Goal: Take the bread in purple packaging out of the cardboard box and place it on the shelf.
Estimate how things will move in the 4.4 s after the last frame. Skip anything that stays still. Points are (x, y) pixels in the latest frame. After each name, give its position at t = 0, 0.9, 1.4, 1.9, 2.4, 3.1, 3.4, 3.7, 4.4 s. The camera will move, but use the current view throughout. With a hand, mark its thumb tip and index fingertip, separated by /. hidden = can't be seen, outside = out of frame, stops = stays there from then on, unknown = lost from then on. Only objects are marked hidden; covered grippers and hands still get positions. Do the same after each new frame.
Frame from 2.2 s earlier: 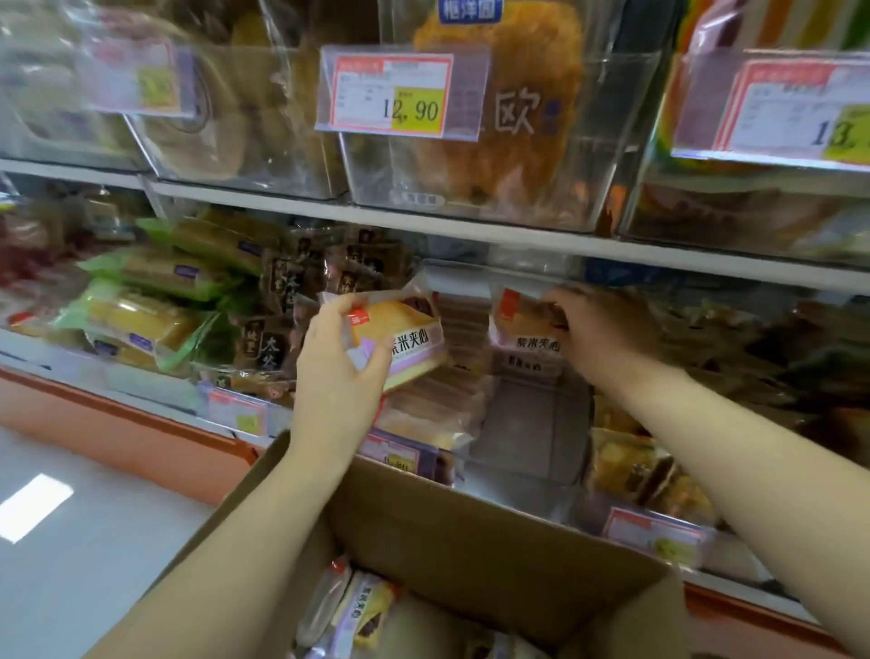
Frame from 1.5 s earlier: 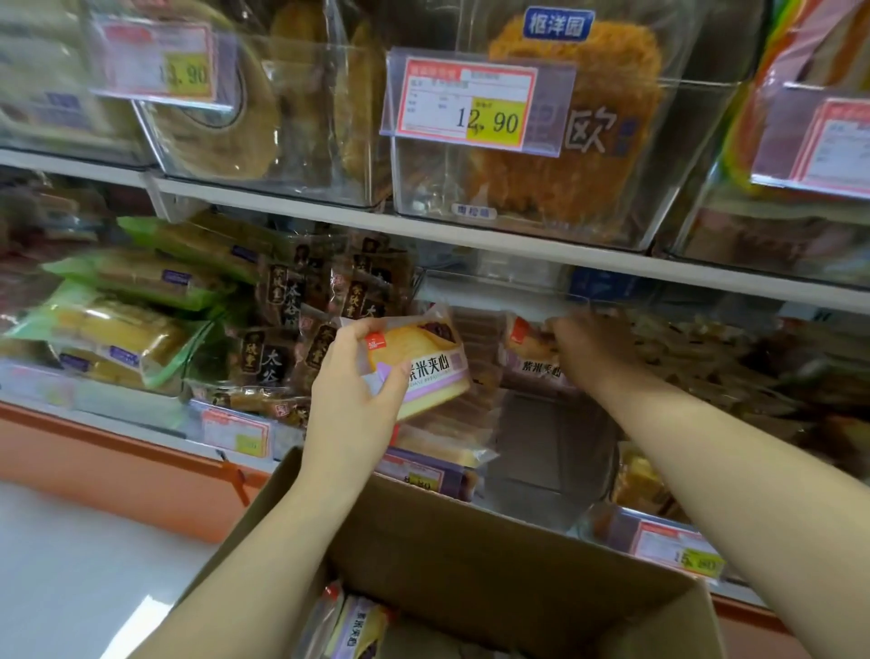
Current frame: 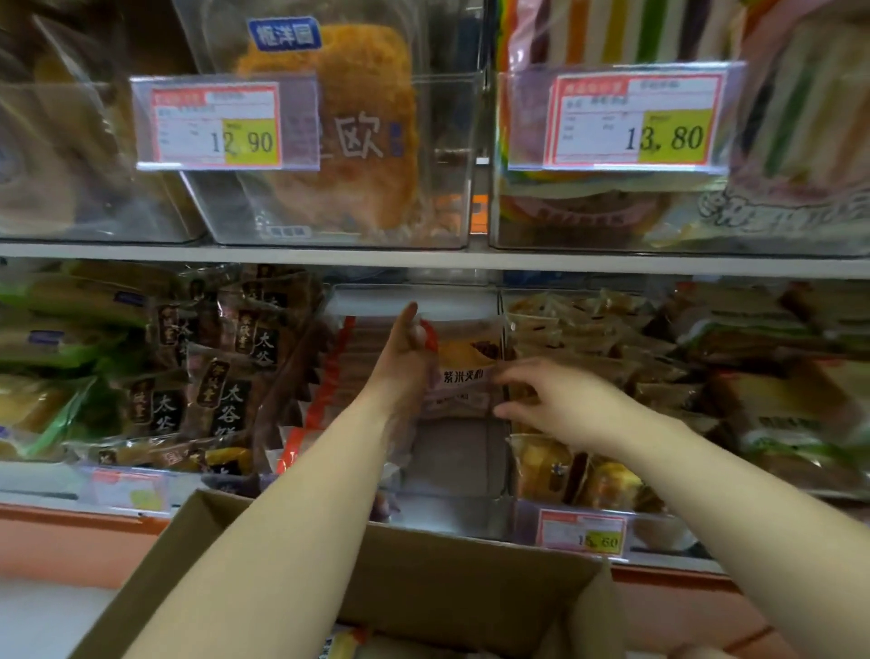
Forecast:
purple-label bread packet: (461, 367) (462, 378) (458, 397) (461, 405) (466, 404) (453, 401) stops
left hand: (429, 375)/(418, 302) (421, 393)/(428, 322) (435, 389)/(460, 352) (440, 396)/(452, 352) (448, 395)/(460, 355) (432, 541)/(444, 522) (455, 636)/(469, 624) outside outside
right hand: (490, 404)/(484, 372) (487, 404)/(481, 368) (488, 403)/(480, 368) (488, 402)/(480, 369) (487, 403)/(480, 368) (493, 565)/(479, 549) (517, 637)/(503, 620) (521, 620)/(509, 600) (517, 615)/(510, 600)

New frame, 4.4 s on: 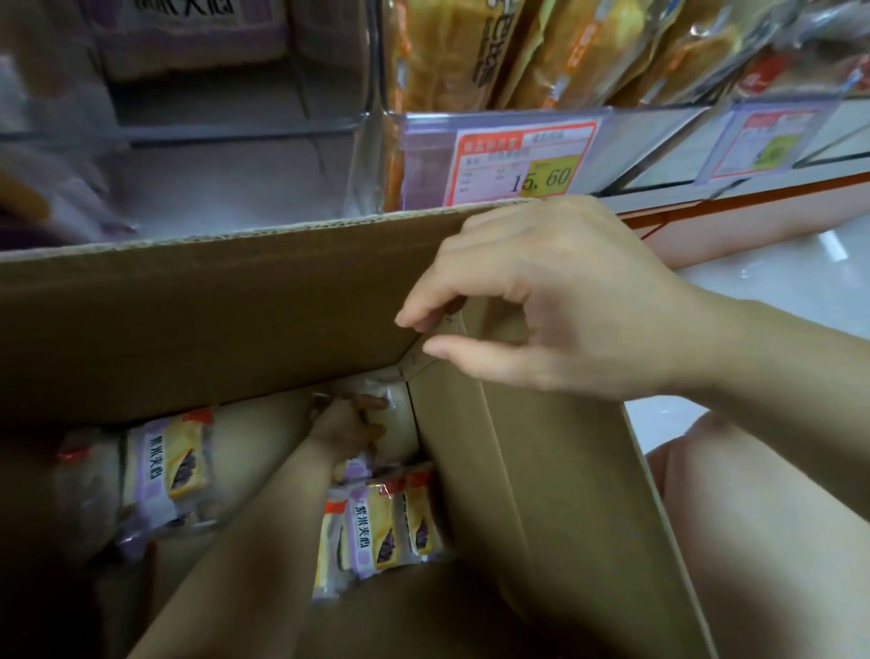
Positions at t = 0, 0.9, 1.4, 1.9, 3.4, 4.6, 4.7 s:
purple-label bread packet: (386, 416) (371, 430) hidden hidden hidden outside outside
purple-label bread packet: (348, 442) (326, 438) hidden hidden hidden hidden hidden
left hand: (380, 428)/(386, 410) (364, 409)/(371, 402) (313, 444)/(334, 391) unknown
right hand: (425, 333)/(405, 317) (422, 352)/(397, 335) (356, 473)/(241, 285) unknown

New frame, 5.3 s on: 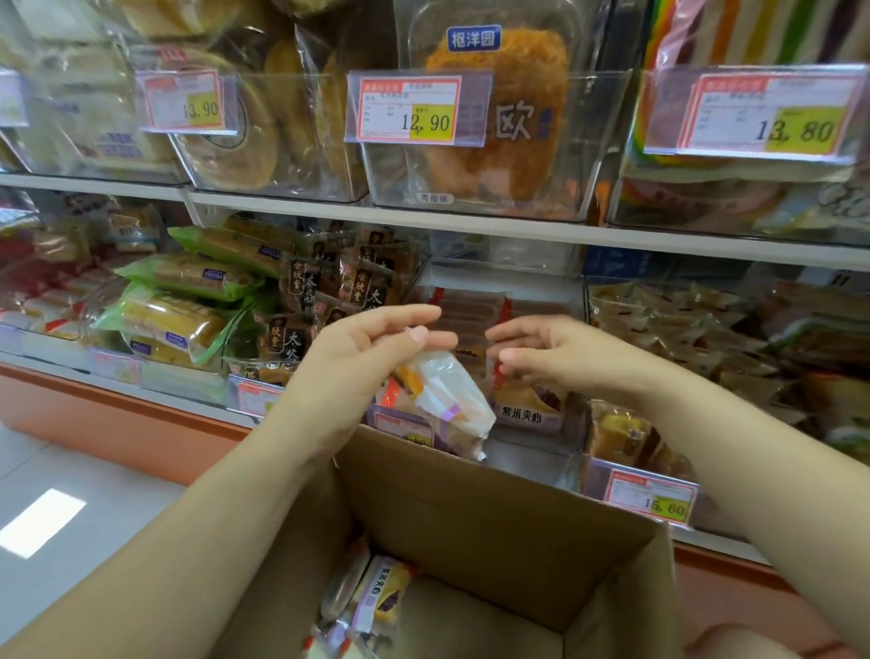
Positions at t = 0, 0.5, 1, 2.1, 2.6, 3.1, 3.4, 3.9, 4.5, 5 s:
purple-label bread packet: (443, 398) (533, 392) (534, 346) (547, 360) (540, 381) (528, 407) (535, 419) (538, 416) (521, 427) (521, 427)
left hand: (419, 328)/(443, 305) (471, 322)/(476, 320) (496, 360)/(507, 326) (510, 331)/(487, 236) (500, 358)/(520, 329) (486, 386)/(504, 364) (510, 406)/(531, 361) (500, 398)/(524, 362) (310, 492)/(317, 480) (285, 485)/(295, 478)
right hand: (492, 352)/(477, 329) (538, 372)/(527, 334) (596, 325)/(575, 325) (553, 358)/(543, 312) (562, 360)/(535, 350) (552, 405)/(542, 381) (577, 429)/(563, 367) (580, 429)/(567, 365) (408, 537)/(394, 517) (396, 609)/(402, 621)

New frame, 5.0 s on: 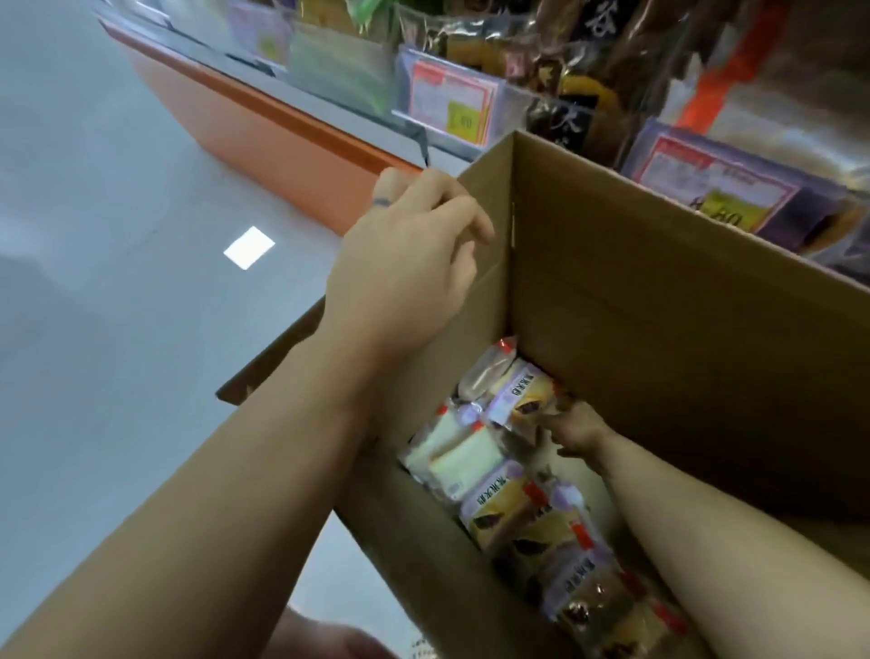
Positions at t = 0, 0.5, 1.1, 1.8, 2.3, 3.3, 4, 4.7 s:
purple-label bread packet: (525, 398) (518, 402) (741, 376) outside outside outside stops
left hand: (465, 238)/(478, 232) (460, 240)/(473, 240) (659, 367)/(704, 244) outside outside (516, 213)/(529, 204) (442, 198)/(467, 196) (451, 207)/(465, 203)
right hand: (538, 419)/(542, 432) (524, 426)/(530, 420) (848, 296)/(727, 272) outside outside (643, 337)/(617, 315) (480, 412)/(472, 364) (492, 392)/(507, 387)

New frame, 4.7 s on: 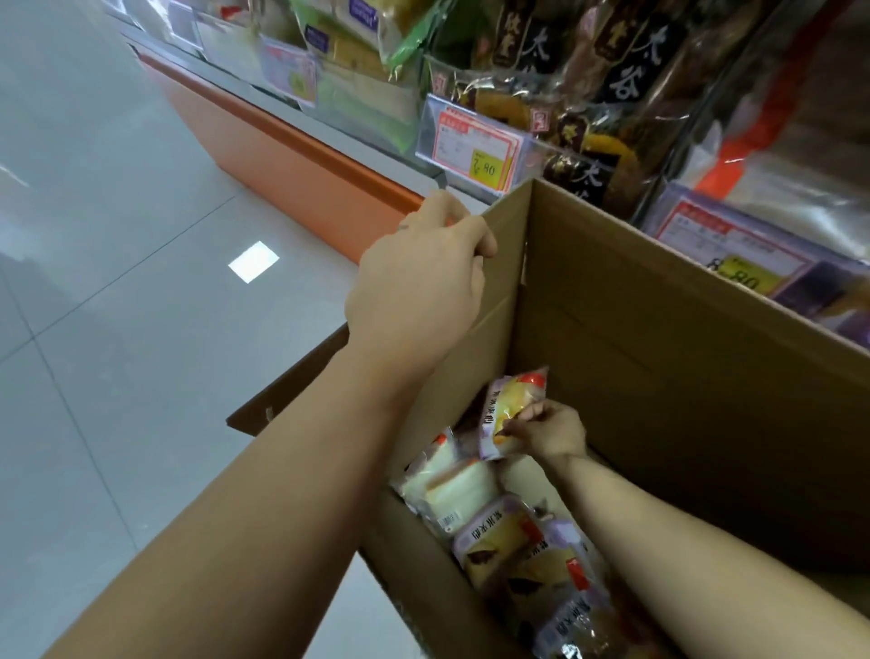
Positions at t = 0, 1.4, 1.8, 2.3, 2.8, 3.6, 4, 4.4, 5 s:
purple-label bread packet: (511, 412) outside outside hidden outside outside outside outside outside
left hand: (476, 247)/(489, 243) outside outside outside outside outside outside outside outside
right hand: (502, 427)/(517, 424) outside unknown

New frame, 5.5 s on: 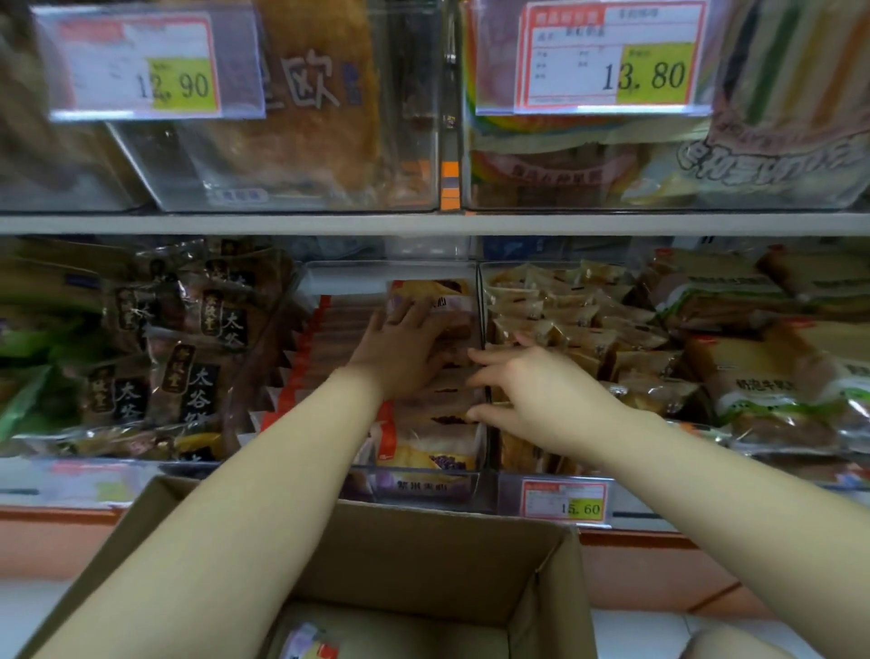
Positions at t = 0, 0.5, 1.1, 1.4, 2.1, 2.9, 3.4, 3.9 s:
pair of purple-label bread packets: hidden outside outside outside outside outside (165, 564) (256, 436)
left hand: (451, 349)/(458, 308) (202, 553)/(223, 525) (131, 647)/(165, 609) (125, 645)/(158, 610) (154, 605)/(183, 581) (169, 645)/(175, 591) (222, 588)/(228, 502) (285, 430)/(297, 411)
right hand: (461, 403)/(453, 372) (304, 565)/(292, 546) outside outside outside outside (227, 549)/(233, 529) (310, 429)/(373, 323)

